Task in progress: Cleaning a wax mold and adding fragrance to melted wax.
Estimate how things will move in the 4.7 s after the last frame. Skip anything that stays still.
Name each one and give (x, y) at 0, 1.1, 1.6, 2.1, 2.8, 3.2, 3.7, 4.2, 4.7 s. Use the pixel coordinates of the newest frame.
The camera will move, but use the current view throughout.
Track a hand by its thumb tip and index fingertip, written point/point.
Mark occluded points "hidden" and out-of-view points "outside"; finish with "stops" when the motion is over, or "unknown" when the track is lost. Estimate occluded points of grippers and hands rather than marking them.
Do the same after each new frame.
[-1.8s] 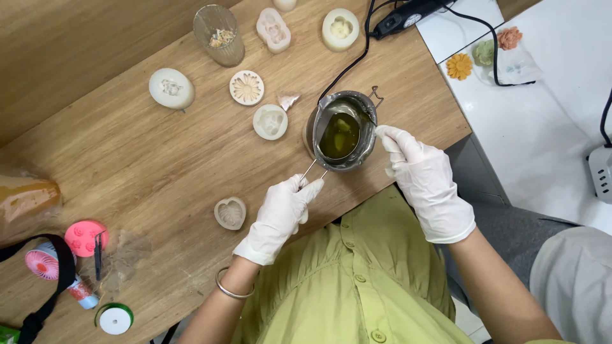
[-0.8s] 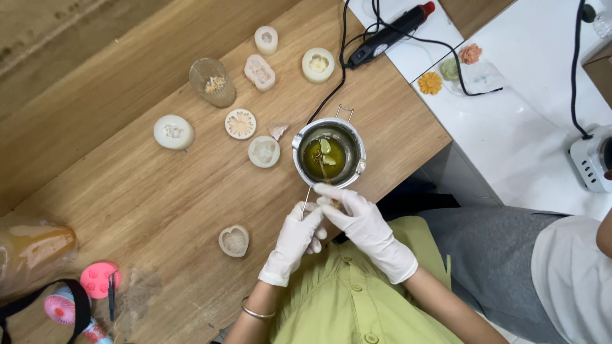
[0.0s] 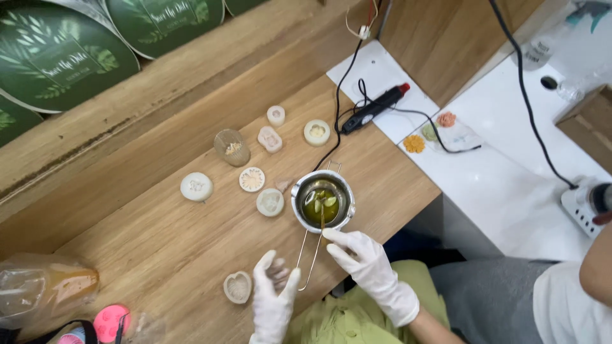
white egg-shaped silicone mold: hidden outside outside (492, 20) (415, 201) (389, 222) (391, 243) (401, 244) (417, 236)
right hand: (333, 252)/(329, 234) (435, 123)/(398, 121) outside (451, 66)/(501, 8) (405, 225)/(420, 197) (396, 228)/(396, 214) (406, 244)/(403, 238) (419, 245)/(407, 244) (435, 228)/(424, 224)

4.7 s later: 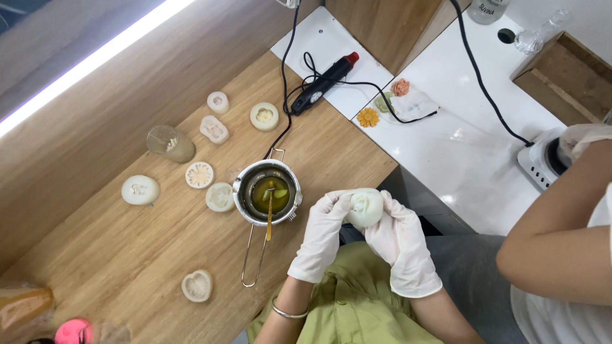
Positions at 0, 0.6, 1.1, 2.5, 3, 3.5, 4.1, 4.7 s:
white egg-shaped silicone mold: (364, 207) (363, 202) (356, 201) (286, 241) (213, 239) (256, 226) (245, 227) (249, 237)
left hand: (347, 198)/(355, 194) (349, 209)/(345, 190) (345, 213)/(344, 199) (319, 244)/(289, 211) (246, 216)/(248, 210) (287, 213)/(258, 197) (271, 212)/(247, 203) (292, 233)/(253, 209)
right hand: (390, 196)/(379, 194) (388, 190)/(374, 189) (373, 205)/(363, 195) (307, 206)/(296, 208) (340, 202)/(338, 202) (280, 219)/(279, 206) (292, 194)/(289, 181) (286, 222)/(279, 210)

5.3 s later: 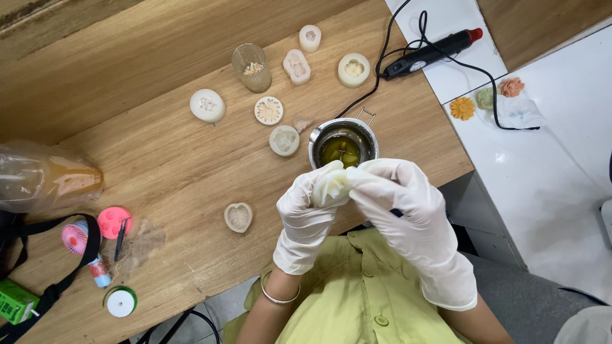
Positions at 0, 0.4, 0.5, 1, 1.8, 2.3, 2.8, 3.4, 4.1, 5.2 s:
white egg-shaped silicone mold: (332, 187) (326, 185) (326, 183) (326, 171) (328, 179) (336, 177) (342, 189) (340, 182) (329, 185) (341, 177)
left hand: (349, 189)/(331, 166) (342, 183)/(327, 168) (342, 181)/(327, 168) (346, 174)/(331, 162) (342, 184)/(337, 171) (355, 185)/(346, 171) (356, 201)/(344, 189) (358, 197)/(349, 177) (340, 194)/(340, 181) (341, 181)/(338, 177)
right hand: (354, 195)/(352, 177) (337, 195)/(344, 181) (340, 193)/(347, 184) (353, 167)/(351, 151) (339, 179)/(344, 175) (353, 176)/(352, 168) (350, 191)/(348, 183) (365, 159)/(367, 153) (334, 200)/(337, 187) (341, 178)/(346, 170)

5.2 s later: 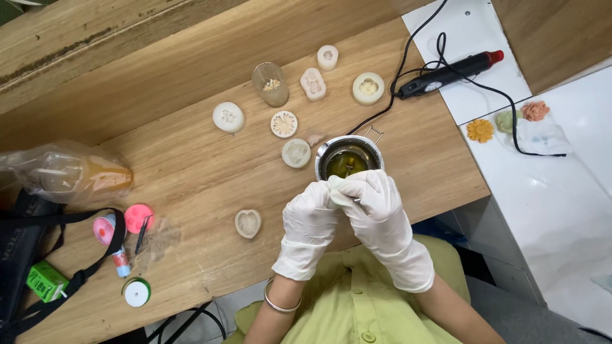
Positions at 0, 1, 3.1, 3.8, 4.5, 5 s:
left hand: (339, 195)/(336, 191) (351, 194)/(334, 182) (353, 209)/(331, 166) (354, 198)/(340, 160) (344, 188)/(332, 157) (342, 185)/(332, 156)
right hand: (335, 193)/(339, 185) (363, 188)/(363, 168) unknown

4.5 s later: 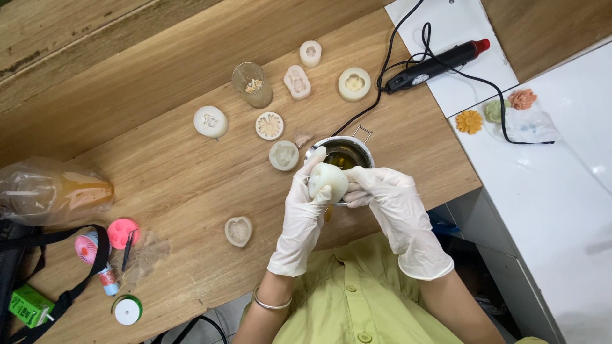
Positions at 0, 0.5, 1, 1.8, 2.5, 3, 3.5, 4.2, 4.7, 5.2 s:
left hand: (331, 188)/(320, 156) (329, 185)/(319, 155) (320, 172)/(330, 165) (328, 175)/(327, 163) (321, 181)/(331, 160) (336, 191)/(335, 160) (327, 182)/(326, 158) (347, 191)/(333, 159) (348, 196)/(333, 161) (347, 201)/(320, 145)
right hand: (358, 172)/(348, 175) (349, 173)/(344, 173) (354, 166)/(345, 170) (355, 167)/(350, 176) (348, 176)/(342, 180) (352, 171)/(346, 185) (359, 169)/(350, 172) (354, 167)/(350, 161) (359, 163)/(355, 158) (348, 169)/(350, 155)

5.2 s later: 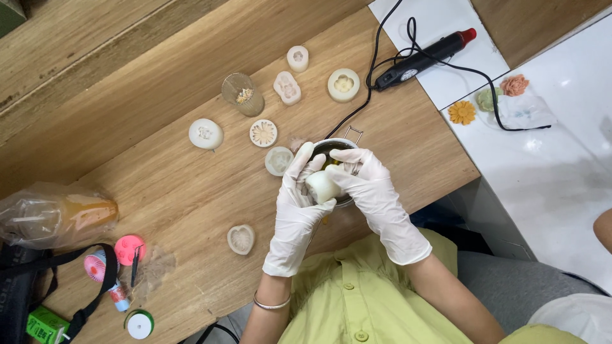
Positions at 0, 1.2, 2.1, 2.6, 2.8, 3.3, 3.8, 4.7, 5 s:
white egg-shaped silicone mold: (323, 185) (317, 184) (317, 180) (315, 181) (313, 184) (311, 185) (312, 183) (304, 179) (309, 182)
left hand: (338, 201)/(307, 148) (330, 207)/(304, 156) (328, 198)/(308, 157) (330, 201)/(311, 160) (327, 203)/(310, 164) (320, 194)/(298, 154) (322, 195)/(304, 158) (318, 196)/(293, 157) (321, 199)/(294, 157)
right hand: (337, 169)/(338, 155) (330, 182)/(335, 162) (329, 182)/(330, 153) (328, 170)/(329, 150) (327, 178)/(327, 154) (325, 176)/(328, 156) (325, 179)/(327, 155) (316, 182)/(318, 174) (319, 184)/(320, 172)

